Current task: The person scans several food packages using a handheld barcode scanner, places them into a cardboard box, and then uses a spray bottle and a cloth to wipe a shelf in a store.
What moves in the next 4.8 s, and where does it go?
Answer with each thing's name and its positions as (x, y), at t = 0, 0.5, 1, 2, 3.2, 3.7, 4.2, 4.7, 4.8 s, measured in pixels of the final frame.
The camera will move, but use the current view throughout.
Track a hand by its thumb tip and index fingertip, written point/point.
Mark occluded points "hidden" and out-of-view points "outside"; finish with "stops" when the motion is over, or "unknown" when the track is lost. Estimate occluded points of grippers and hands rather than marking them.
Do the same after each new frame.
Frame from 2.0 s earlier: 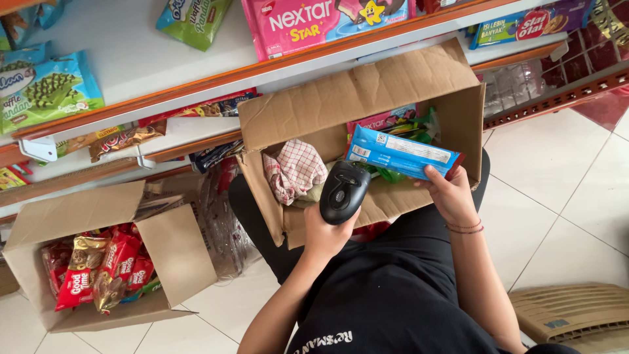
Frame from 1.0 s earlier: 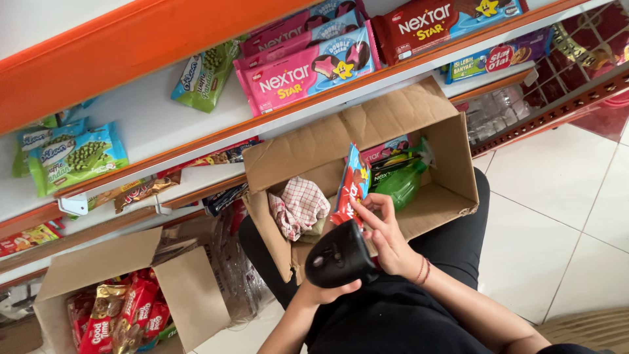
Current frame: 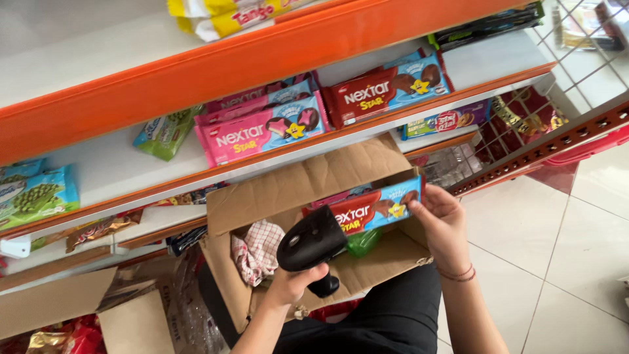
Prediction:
black handheld barcode scanner: (313, 242) (356, 155) (362, 140) (366, 142) (353, 149) (303, 216) (325, 221) (323, 219) (324, 227)
red and blue Nextar Star packet: (369, 209) (416, 110) (402, 91) (399, 87) (396, 95) stops
left hand: (324, 270)/(316, 227) (372, 180)/(365, 156) (376, 164)/(369, 143) (375, 165)/(370, 128) (363, 169)/(355, 141) (319, 227)/(305, 209) (329, 237)/(325, 218) (328, 236)/(321, 221) (331, 246)/(325, 233)
right hand: (411, 203)/(412, 186) (457, 108)/(470, 86) (445, 89)/(458, 68) (431, 98)/(453, 60) (428, 89)/(437, 82) (436, 97)/(466, 76) (360, 213)/(362, 205) (352, 221)/(352, 214) (352, 221)/(350, 217)

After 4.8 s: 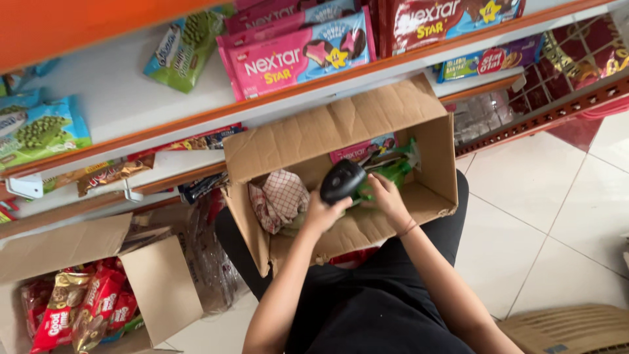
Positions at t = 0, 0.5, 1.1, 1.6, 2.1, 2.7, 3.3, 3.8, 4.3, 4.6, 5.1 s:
black handheld barcode scanner: (342, 182) (329, 200) (329, 193) (358, 202) (401, 226) (374, 212) (483, 133) (563, 57) (554, 65) (556, 75) (531, 94)
black and green Nextar packet: (364, 191) (365, 203) (387, 188) (418, 177) (402, 170) (419, 190) (563, 90) outside outside outside outside
left hand: (349, 201)/(342, 188) (342, 217)/(307, 180) (342, 212)/(329, 189) (370, 218)/(366, 214) (412, 254)/(398, 187) (391, 237)/(388, 205) (495, 160)/(489, 102) (555, 89)/(560, 11) (540, 94)/(541, 16) (540, 101)/(549, 22) (523, 116)/(525, 50)
right hand: (371, 178)/(368, 173) (376, 200)/(353, 188) (404, 185)/(393, 176) (451, 183)/(438, 174) (421, 195)/(410, 174) (450, 184)/(473, 156) (604, 101)/(619, 83) outside outside outside outside

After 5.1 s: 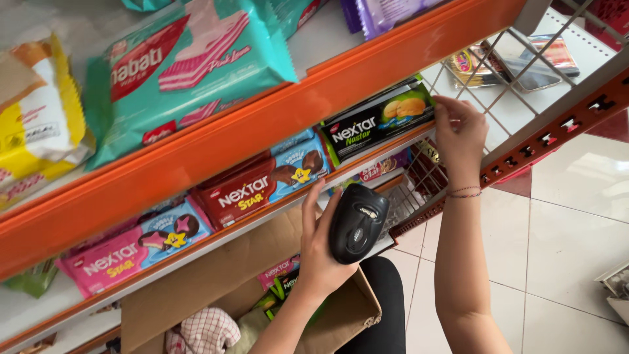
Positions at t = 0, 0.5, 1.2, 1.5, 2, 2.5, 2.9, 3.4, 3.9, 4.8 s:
black handheld barcode scanner: (358, 223) (264, 304) (279, 269) (285, 259) (269, 292) (236, 311) (228, 327) (236, 331) outside (259, 335)
black and green Nextar packet: (377, 120) (369, 109) stops
black and green Nextar packet: (291, 281) (291, 281) (291, 281) (293, 262) (254, 314) (244, 306) (266, 298) (280, 290) (221, 329) (269, 326)
left hand: (361, 240)/(339, 190) (272, 317)/(257, 292) (283, 285)/(277, 271) (289, 274)/(285, 268) (276, 313)/(277, 293) (249, 325)/(235, 309) (242, 341)/(238, 329) (248, 343)/(246, 337) outside/(249, 318) outside/(262, 314)
right hand: (439, 104)/(436, 96) (387, 203)/(388, 191) (300, 279)/(298, 263) (300, 282)/(299, 264) (278, 311)/(281, 273) (292, 288)/(287, 269) (316, 278)/(307, 265) (330, 277)/(321, 265) (299, 316)/(296, 291) (341, 283)/(338, 268)

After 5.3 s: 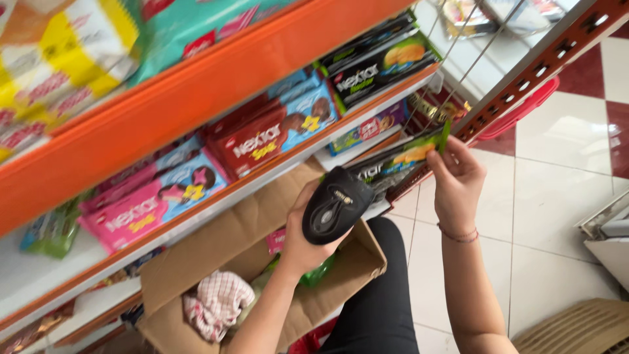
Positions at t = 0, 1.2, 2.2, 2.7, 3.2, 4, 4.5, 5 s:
black handheld barcode scanner: (336, 206) (366, 130) (340, 196) (276, 250) (264, 253) (230, 263) (251, 270) (235, 276)
black and green Nextar packet: (395, 162) (392, 72) (374, 72) hidden hidden hidden hidden hidden
black and green Nextar packet: (279, 270) (279, 270) (279, 270) (279, 270) (279, 270) (266, 263) (280, 272) (277, 271)
left hand: (349, 222)/(339, 187) (374, 147)/(365, 111) (348, 205)/(346, 184) (288, 263)/(274, 251) (269, 267)/(262, 260) (245, 272)/(241, 275) (263, 286)/(265, 268) (252, 292)/(245, 260)
right hand: (431, 154)/(437, 136) (433, 61)/(437, 46) (420, 69)/(435, 46) (390, 156)/(392, 142) (289, 258)/(281, 245) (274, 244)/(272, 243) (321, 272)/(324, 274) (318, 253)/(303, 257)

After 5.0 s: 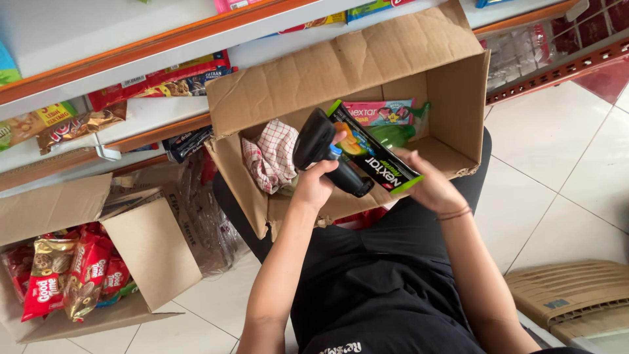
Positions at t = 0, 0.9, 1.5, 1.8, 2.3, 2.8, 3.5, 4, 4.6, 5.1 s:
black handheld barcode scanner: (317, 144) (326, 151) (348, 171) (346, 170) (383, 187) (365, 177) (394, 143) (568, 44) outside outside
black and green Nextar packet: (374, 150) (396, 142) (409, 136) (407, 137) (392, 145) (395, 147) (465, 119) outside outside outside
left hand: (333, 166)/(330, 131) (342, 169)/(341, 148) (360, 183)/(354, 179) (359, 182)/(354, 179) (393, 209)/(383, 166) (383, 197)/(376, 176) (411, 168)/(403, 133) (578, 80)/(588, 7) outside outside
right hand: (414, 149)/(387, 151) (428, 147)/(419, 141) (442, 146)/(433, 138) (441, 146)/(430, 139) (407, 169)/(399, 159) (413, 193)/(392, 165) (498, 124)/(497, 109) outside outside outside

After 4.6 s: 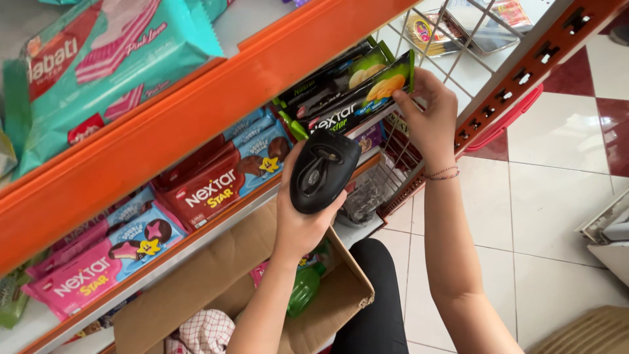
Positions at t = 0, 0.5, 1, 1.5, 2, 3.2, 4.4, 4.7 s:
black handheld barcode scanner: (323, 172) (316, 166) (324, 183) (302, 290) (245, 314) (218, 329) outside (214, 343)
black and green Nextar packet: (359, 103) (348, 99) (346, 106) (344, 107) hidden hidden hidden hidden
black and green Nextar packet: (262, 306) (262, 306) (262, 306) (262, 306) (262, 306) hidden (262, 286) (261, 282)
olive green cloth: (246, 334) (246, 334) (246, 334) (246, 334) (246, 334) (223, 347) (195, 346) (195, 346)
left hand: (344, 193)/(311, 142) (337, 183)/(306, 138) (338, 197)/(327, 167) (312, 301)/(301, 277) (252, 331)/(244, 320) (231, 346)/(226, 327) outside/(203, 353) (230, 352)/(225, 344)
right hand: (395, 92)/(402, 70) (387, 88)/(396, 66) (387, 94)/(400, 73) (392, 154)/(402, 131) (320, 264)/(318, 254) (229, 315)/(220, 309) (269, 289)/(264, 288) (281, 279)/(263, 278)

